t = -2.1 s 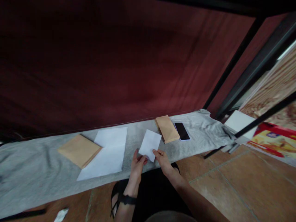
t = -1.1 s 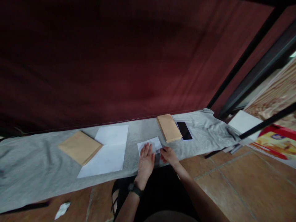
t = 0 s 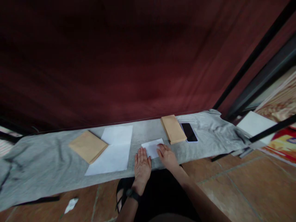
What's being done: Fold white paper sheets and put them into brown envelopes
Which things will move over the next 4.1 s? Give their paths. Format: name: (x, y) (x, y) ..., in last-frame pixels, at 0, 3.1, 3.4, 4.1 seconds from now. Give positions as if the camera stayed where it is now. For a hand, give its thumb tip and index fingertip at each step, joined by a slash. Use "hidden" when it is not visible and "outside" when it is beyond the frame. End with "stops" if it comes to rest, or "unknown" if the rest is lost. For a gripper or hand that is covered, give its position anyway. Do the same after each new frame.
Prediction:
brown envelope: (88, 146) (130, 162) (133, 165) (144, 178)
right hand: (158, 151)/(157, 147) (147, 165)/(145, 164) (148, 163)/(146, 164) (159, 174)/(158, 176)

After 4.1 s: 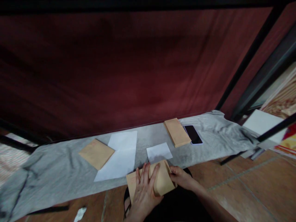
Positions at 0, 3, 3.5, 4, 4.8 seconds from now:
brown envelope: (151, 181) (170, 199) (167, 195) (158, 189) (136, 183)
left hand: (155, 193)/(157, 167) (156, 208)/(168, 189) (159, 207)/(169, 185) (155, 197)/(160, 177) (136, 191)/(134, 173)

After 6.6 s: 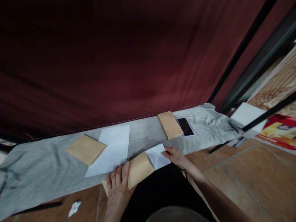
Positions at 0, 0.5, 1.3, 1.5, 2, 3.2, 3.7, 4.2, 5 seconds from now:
folded white paper: (158, 157) (159, 153) (159, 151) (160, 150) (161, 150) hidden hidden hidden hidden
brown envelope: (131, 173) (140, 167) (143, 165) (144, 164) (145, 163) (146, 149) (149, 139) stops
left hand: (131, 180)/(127, 164) (138, 175)/(137, 157) (142, 173)/(142, 155) (142, 171)/(142, 155) (143, 169)/(143, 153) (151, 161)/(147, 160) (148, 150)/(146, 147) (142, 149)/(143, 144) (150, 130)/(150, 125)
right hand: (162, 153)/(165, 158) (157, 155)/(157, 160) (155, 157)/(156, 159) (156, 156)/(158, 157) (157, 155)/(158, 155) (159, 151)/(157, 150) (159, 151)/(158, 153) (160, 153)/(156, 149) (159, 156)/(153, 151)

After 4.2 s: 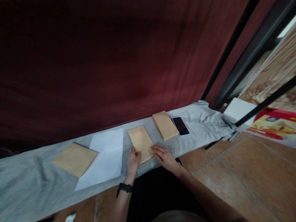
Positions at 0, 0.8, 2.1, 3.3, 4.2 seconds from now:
left hand: (138, 153)/(138, 148) (145, 133)/(144, 127) (144, 161)/(147, 154) (146, 161)/(148, 156) (148, 138)/(147, 131)

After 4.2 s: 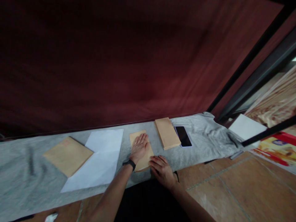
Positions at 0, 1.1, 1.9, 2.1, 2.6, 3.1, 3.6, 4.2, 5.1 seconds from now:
left hand: (147, 144)/(148, 136) (139, 168)/(142, 167) (140, 169)/(143, 166) (139, 169)/(143, 165) (151, 155)/(153, 147) (145, 141)/(145, 134) (149, 155)/(150, 146) (148, 173)/(146, 160) (139, 164)/(131, 154)
right hand: (153, 169)/(148, 164) (152, 163)/(149, 163) (154, 173)/(148, 165) stops

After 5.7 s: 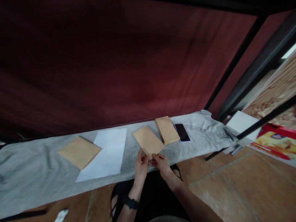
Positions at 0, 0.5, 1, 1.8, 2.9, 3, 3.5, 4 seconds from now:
left hand: (149, 154)/(144, 149) (140, 159)/(140, 150) (146, 149)/(145, 142) (150, 137)/(150, 131) (159, 162)/(157, 149) (159, 164)/(156, 151) (159, 173)/(157, 158) (159, 173)/(156, 158)
right hand: (153, 152)/(151, 159) (157, 160)/(153, 158) (157, 164)/(152, 157) (157, 164)/(152, 156) (159, 165)/(153, 158) (159, 165)/(153, 158) (154, 158)/(149, 153) (147, 151)/(142, 147)

